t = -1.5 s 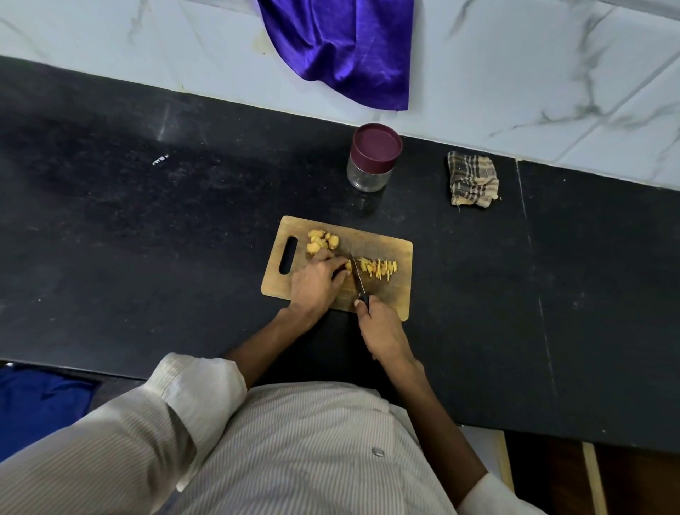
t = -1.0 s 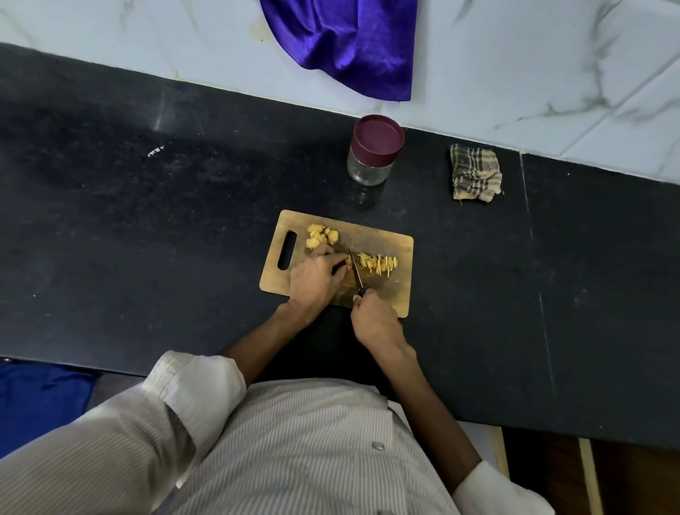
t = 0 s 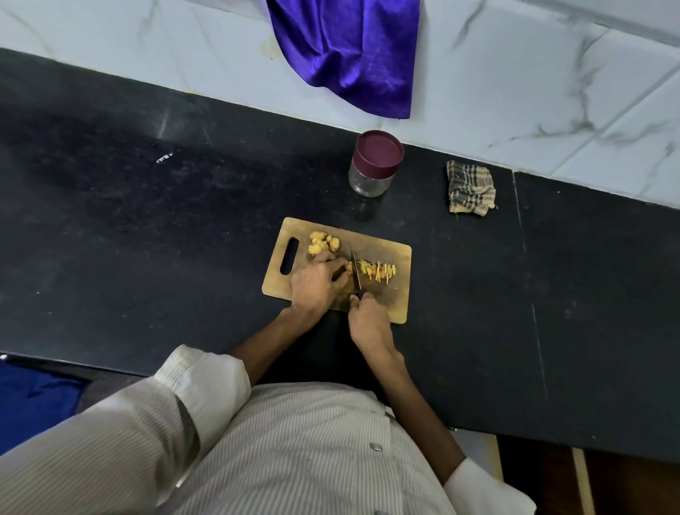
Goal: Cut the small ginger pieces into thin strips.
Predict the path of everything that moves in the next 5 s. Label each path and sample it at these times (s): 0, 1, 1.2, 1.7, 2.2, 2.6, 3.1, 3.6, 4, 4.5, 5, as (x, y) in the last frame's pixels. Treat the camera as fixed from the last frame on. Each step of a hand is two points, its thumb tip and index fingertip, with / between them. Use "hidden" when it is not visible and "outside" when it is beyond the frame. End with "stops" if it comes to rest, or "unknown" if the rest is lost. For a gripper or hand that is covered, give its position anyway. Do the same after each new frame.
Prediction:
small black-handled knife: (357, 278) (357, 283) (360, 285) (373, 278) (366, 284) (361, 282) (361, 281) (358, 279) (357, 279) (359, 282) (373, 278)
right hand: (352, 294)/(354, 304) (356, 299)/(360, 308) (358, 302)/(361, 313) (367, 291)/(364, 303) (361, 298)/(358, 311) (358, 297)/(356, 308) (359, 297)/(360, 307) (357, 297)/(361, 307) (356, 295)/(360, 306) (356, 299)/(358, 311) (367, 291)/(366, 306)

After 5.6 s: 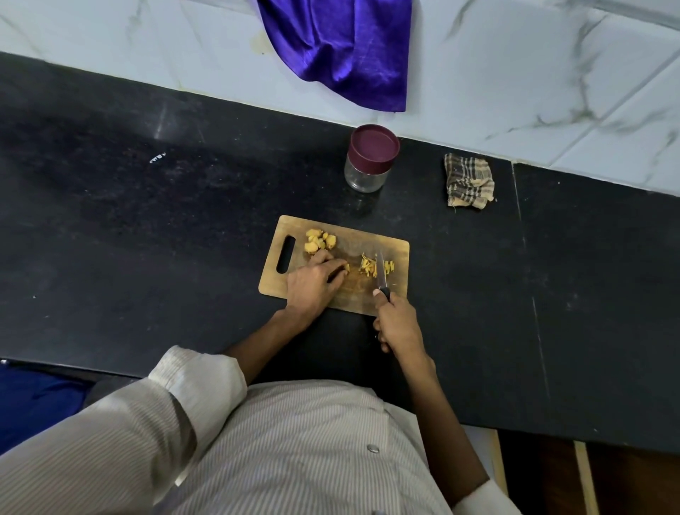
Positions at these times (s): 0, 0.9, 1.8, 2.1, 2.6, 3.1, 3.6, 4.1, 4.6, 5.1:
small black-handled knife: (381, 277) (372, 277) (364, 277) (358, 279) (354, 276) (352, 275) (353, 285) (363, 273) (357, 275) (354, 278)
left hand: (343, 270)/(341, 261) (346, 266)/(351, 247) (339, 269)/(338, 255) (343, 267)/(342, 257) stops
right hand: (377, 289)/(371, 299) (365, 294)/(364, 305) (360, 292)/(359, 305) (352, 294)/(354, 306) (353, 294)/(358, 305) (350, 294)/(355, 302) (352, 304)/(358, 314) (358, 288)/(360, 301) (351, 293)/(352, 308) (348, 295)/(349, 308)

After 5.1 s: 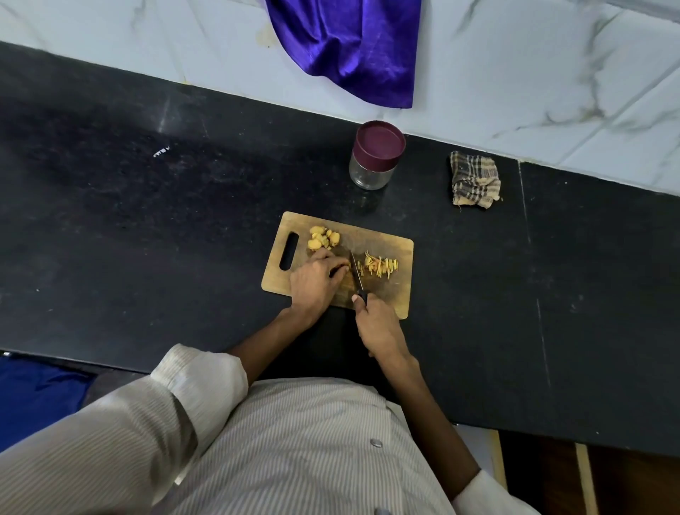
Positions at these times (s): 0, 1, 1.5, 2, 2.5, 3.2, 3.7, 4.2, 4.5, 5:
left hand: (344, 266)/(345, 258) (346, 268)/(346, 260) (345, 271)/(345, 266) (342, 276)/(345, 268) (343, 284)/(344, 275) (346, 283)/(344, 266) (332, 275)/(339, 261) (332, 276)/(340, 261) (332, 276)/(341, 263) (340, 282)/(356, 261)
right hand: (351, 293)/(352, 307) (356, 292)/(357, 306) (356, 292)/(357, 305) (352, 290)/(355, 303) (353, 292)/(356, 301) (356, 289)/(354, 306) (352, 293)/(352, 311) (365, 295)/(367, 311) (365, 297)/(373, 302) (363, 299)/(374, 300)

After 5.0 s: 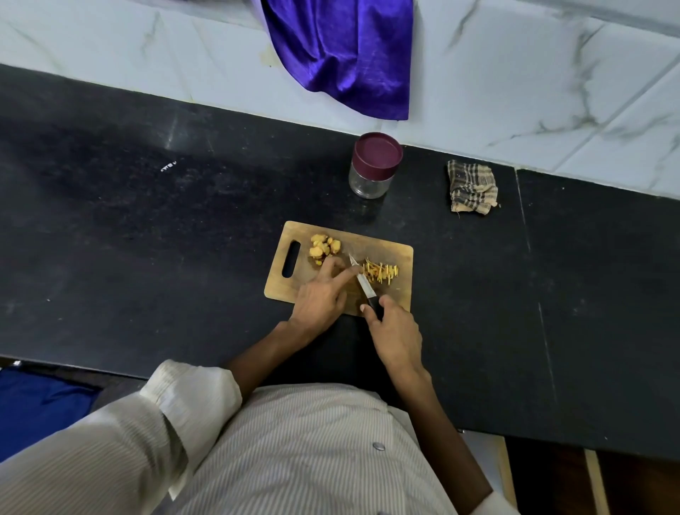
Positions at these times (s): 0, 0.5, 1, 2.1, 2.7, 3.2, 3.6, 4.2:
small black-handled knife: (365, 285) (380, 287) (359, 261) (361, 262) (368, 276) (362, 282) (357, 282) (355, 283)
small ginger piece: (316, 253) (316, 253) (310, 252) (343, 267) (351, 279) (346, 271) stops
left hand: (341, 288)/(356, 267) (335, 278)/(343, 258) (318, 255)/(311, 243) (338, 262)/(346, 257) (350, 284)/(343, 269) (346, 275)/(342, 261) stops
right hand: (364, 304)/(375, 305) (379, 297)/(383, 305) (361, 278)/(354, 293) (363, 278)/(358, 291) (375, 294)/(364, 306) (360, 300)/(362, 307) stops

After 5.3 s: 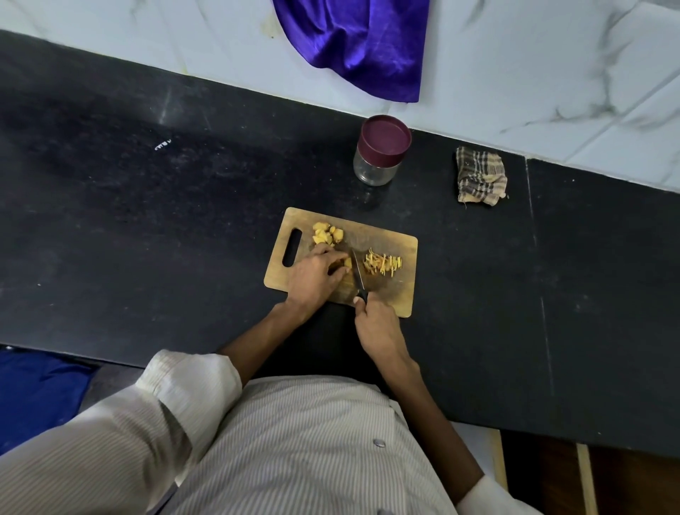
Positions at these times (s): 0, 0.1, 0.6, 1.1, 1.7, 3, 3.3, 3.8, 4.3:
small black-handled knife: (359, 275) (357, 276) (357, 281) (370, 279) (356, 276) (357, 269) (370, 273) (373, 271) (367, 272)

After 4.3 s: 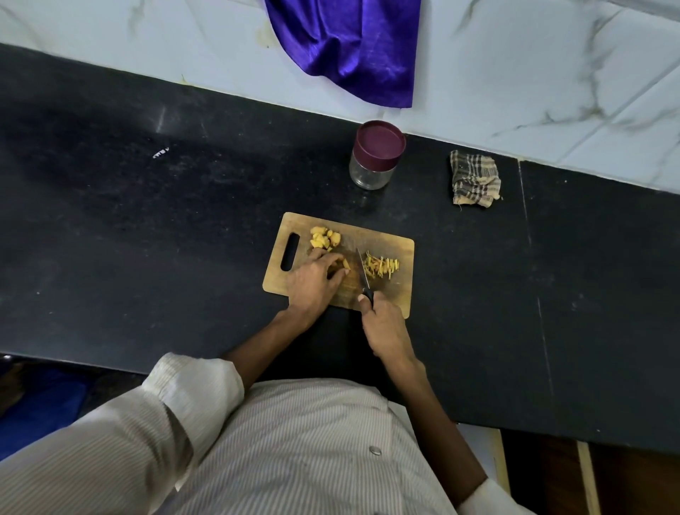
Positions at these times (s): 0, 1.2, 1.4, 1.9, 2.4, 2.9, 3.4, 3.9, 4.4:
small black-handled knife: (364, 275) (353, 280) (358, 270) (358, 277) (354, 282) (353, 289) (351, 275) (365, 277) (364, 282)
left hand: (345, 268)/(339, 256) (345, 266)/(344, 260) (344, 265)/(342, 261) (332, 275)/(339, 262) (331, 280)/(339, 266) (333, 278)/(342, 259) (342, 288)/(343, 263) (328, 281)/(339, 264) (325, 279)/(336, 272)
right hand: (358, 292)/(360, 303) (355, 298)/(361, 303) (357, 291)/(360, 299) (356, 297)/(360, 305) (351, 301)/(355, 308) (354, 308)/(360, 315) (354, 295)/(357, 301) (362, 295)/(365, 304) (362, 301)/(366, 309)

